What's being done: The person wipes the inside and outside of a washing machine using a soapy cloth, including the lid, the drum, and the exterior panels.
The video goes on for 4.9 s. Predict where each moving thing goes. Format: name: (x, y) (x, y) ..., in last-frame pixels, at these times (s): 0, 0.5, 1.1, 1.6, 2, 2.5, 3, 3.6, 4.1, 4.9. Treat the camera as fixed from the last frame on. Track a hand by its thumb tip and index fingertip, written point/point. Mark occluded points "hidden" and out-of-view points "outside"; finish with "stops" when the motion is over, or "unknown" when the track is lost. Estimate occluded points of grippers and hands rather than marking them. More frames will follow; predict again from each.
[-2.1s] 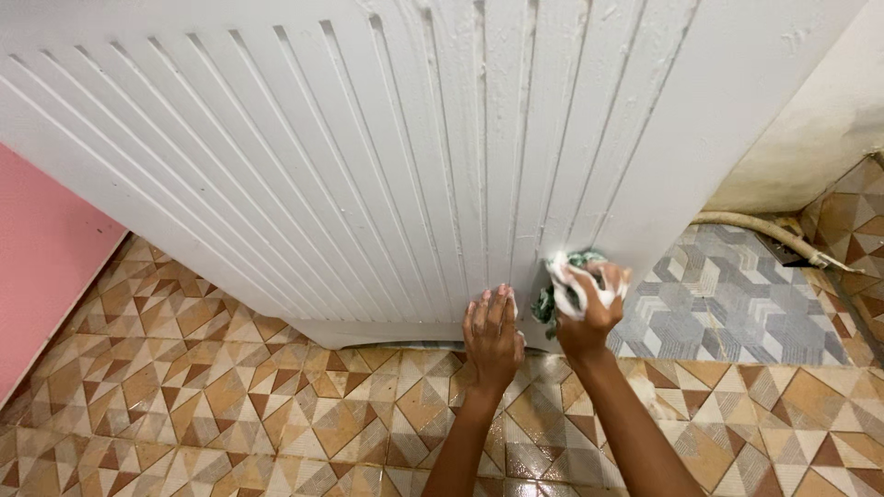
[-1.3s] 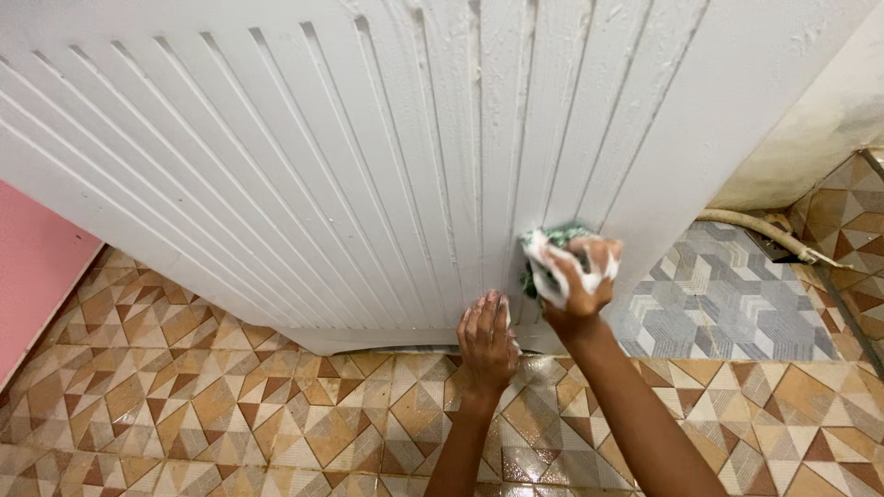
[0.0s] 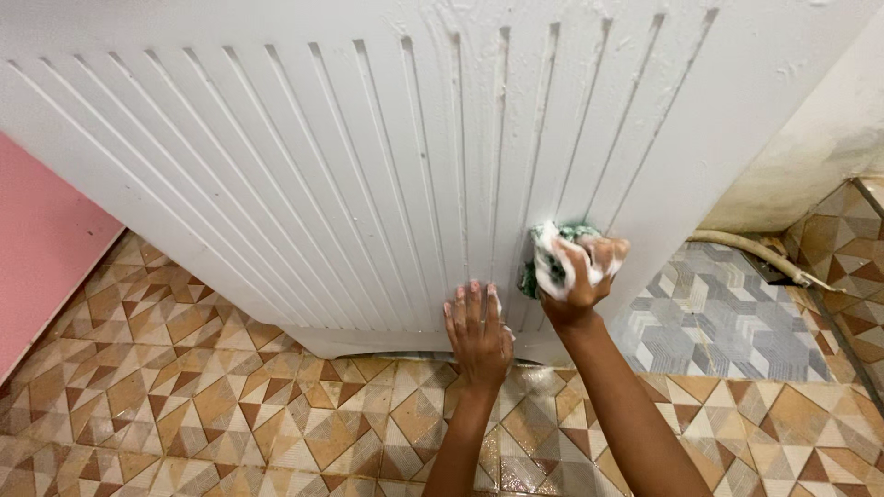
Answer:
green soapy cloth: (555, 254) (517, 302) (510, 318) (497, 250) (491, 304) (496, 300) (449, 191) (452, 227) (441, 249) (449, 276)
left hand: (495, 323)/(489, 290) (498, 320)/(489, 292) (518, 352)/(507, 318) (494, 253)/(496, 231) (482, 302)/(479, 287) (502, 294)/(486, 284) (455, 205)/(459, 212) (455, 235)/(457, 228) (432, 251)/(421, 219) (438, 294)/(439, 281)
right hand: (544, 262)/(551, 256) (506, 299)/(515, 288) (511, 349)/(510, 301) (528, 309)/(540, 284) (526, 299)/(535, 280) (530, 297)/(536, 284) (526, 289)/(532, 274) (480, 280)/(489, 250) (440, 279)/(458, 235) (443, 279)/(454, 268)

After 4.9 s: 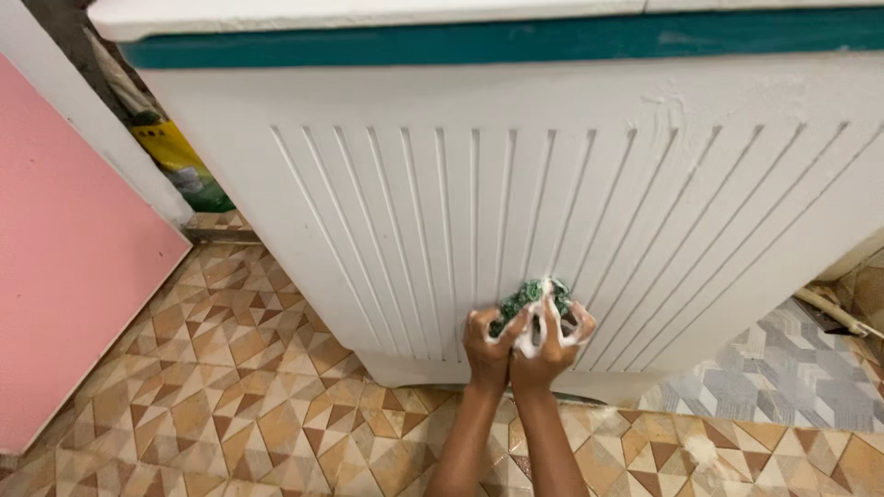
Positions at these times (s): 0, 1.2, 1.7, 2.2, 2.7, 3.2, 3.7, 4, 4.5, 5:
green soapy cloth: (532, 304) (517, 324) (543, 184) (521, 235) (502, 281) (466, 306) (468, 275) (480, 193) (463, 179) (456, 200)
left hand: (514, 321)/(523, 308) (461, 330)/(465, 295) (461, 342)/(457, 299) (468, 345)/(459, 300) (462, 344)/(454, 297) (456, 343)/(454, 302) (438, 324)/(429, 280) (417, 319)/(399, 273) stops
right hand: (527, 307)/(540, 296) (519, 337)/(524, 312) (542, 207)/(545, 184) (527, 233)/(535, 230) (506, 285)/(508, 279) (466, 312)/(474, 300) (478, 268)/(479, 254) (492, 189)/(490, 168) (475, 178)/(473, 148) (467, 188)/(466, 162)

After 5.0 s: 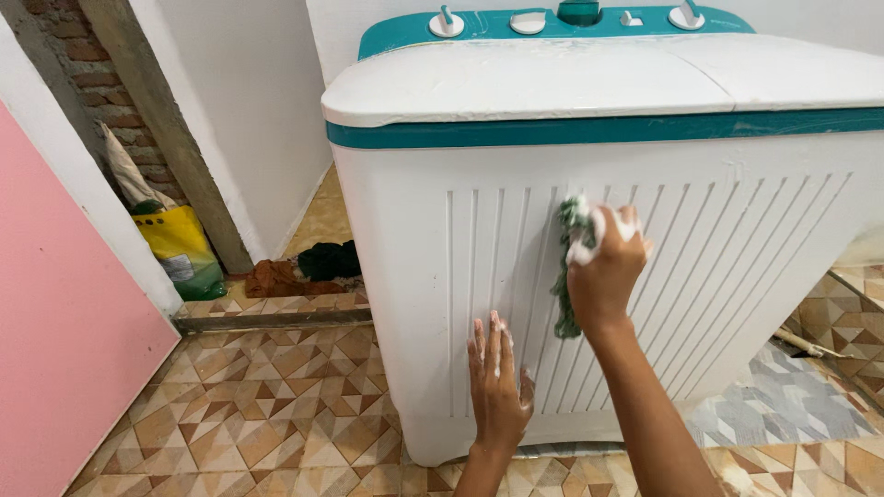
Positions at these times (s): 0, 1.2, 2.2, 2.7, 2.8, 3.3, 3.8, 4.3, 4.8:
green soapy cloth: (572, 246) (591, 210) (443, 182) (653, 190) (724, 188) (471, 210) (459, 339) (453, 328) (455, 313)
left hand: (520, 367)/(500, 325) (499, 363)/(472, 322) (458, 356)/(427, 320) (458, 360)/(428, 324) (456, 359)/(423, 325) (449, 358)/(422, 320) (427, 353)/(402, 322) (430, 356)/(404, 323) (433, 360)/(409, 324)
right hand: (580, 236)/(583, 213) (595, 194)/(616, 180) (452, 175)/(447, 157) (671, 181)/(672, 170) (730, 178)/(732, 173) (475, 208)/(475, 203) (459, 344)/(460, 342) (460, 332)/(449, 327) (464, 312)/(450, 307)

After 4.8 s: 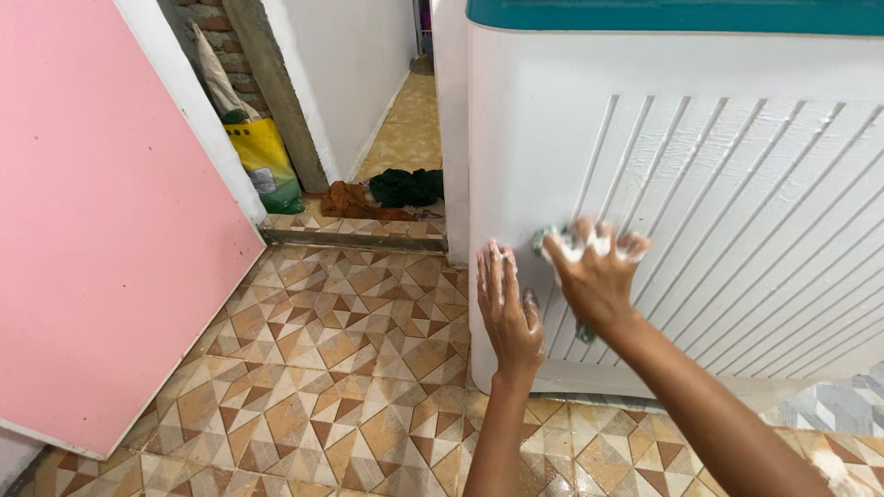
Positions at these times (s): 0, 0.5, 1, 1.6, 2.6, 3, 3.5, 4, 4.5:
green soapy cloth: (555, 246) (542, 300) (534, 284) (552, 272) (537, 284) (523, 188) (477, 300) (534, 319) (475, 314)
left hand: (525, 290)/(506, 249) (525, 299)/(510, 265) (549, 323)/(526, 295) (571, 297)/(529, 258) (568, 281)/(580, 273) (533, 195)/(548, 179) (488, 302)/(479, 280) (563, 319)/(561, 311) (488, 321)/(477, 307)
right hand: (565, 247)/(552, 238) (543, 321)/(528, 298) (542, 299)/(539, 274) (586, 287)/(594, 286) (591, 283)/(595, 284) (590, 287)/(594, 286) (597, 286)/(596, 285) (597, 304)/(615, 288) (595, 312)/(615, 303)

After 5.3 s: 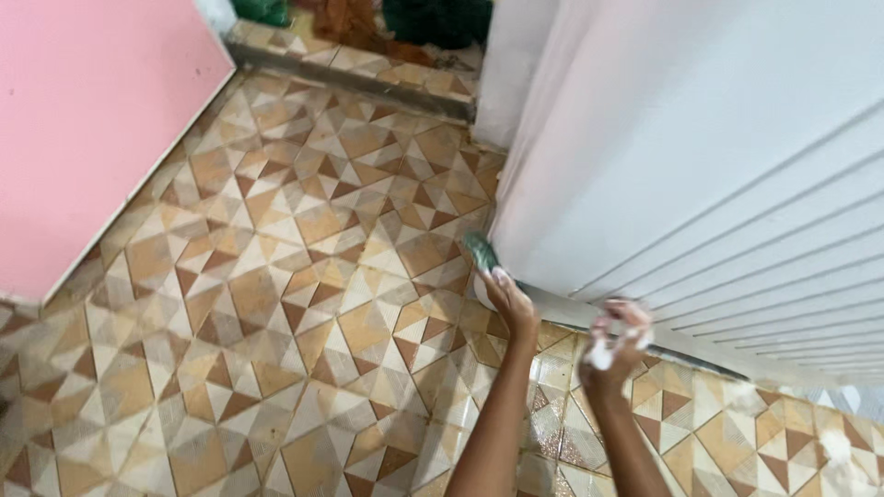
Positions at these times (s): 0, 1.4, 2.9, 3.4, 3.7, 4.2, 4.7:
green soapy cloth: (481, 254) (615, 312) (630, 272) (654, 271) (607, 306) (593, 301) (623, 280)
left hand: (500, 273)/(480, 269) (555, 284)/(497, 275) (571, 290)/(501, 266) (570, 294)/(492, 277) (561, 301)/(490, 278) (566, 297)/(501, 269) (544, 281)/(509, 274)
right hand: (608, 311)/(616, 303) (621, 313)/(635, 311) (628, 276)/(633, 279) (662, 265)/(673, 264) (605, 303)/(609, 301) (597, 297)/(601, 302) (629, 263)/(634, 263)

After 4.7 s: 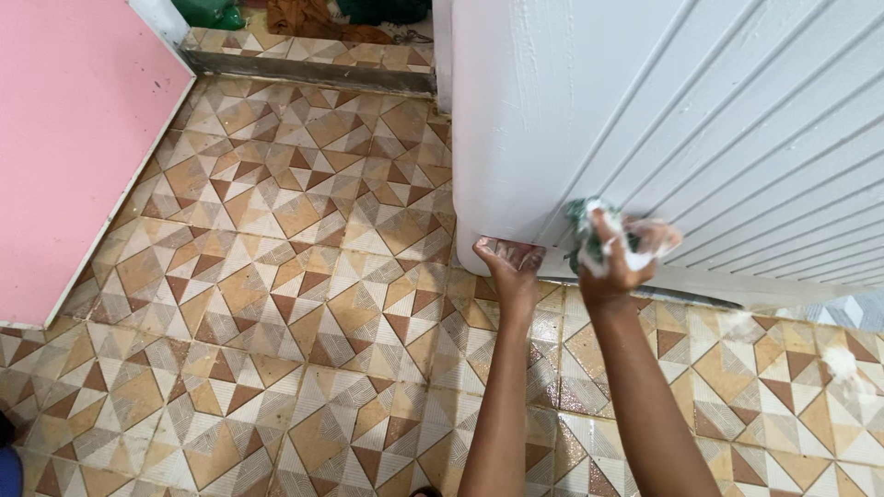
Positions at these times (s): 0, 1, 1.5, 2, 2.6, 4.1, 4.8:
green soapy cloth: (588, 232) (634, 253) (623, 262) (678, 242) (680, 235) (646, 279) (640, 282)
left hand: (517, 244)/(490, 243) (578, 251)/(528, 246) (577, 251)/(528, 244) (605, 256)/(551, 248) (602, 264)/(586, 257) (600, 273)/(603, 264) (601, 273)/(604, 270)
right hand: (594, 214)/(596, 213) (641, 242)/(649, 243) (639, 245)/(647, 248) (710, 235)/(723, 238) (696, 226)/(702, 235) (661, 286)/(688, 273) (711, 305)/(752, 310)

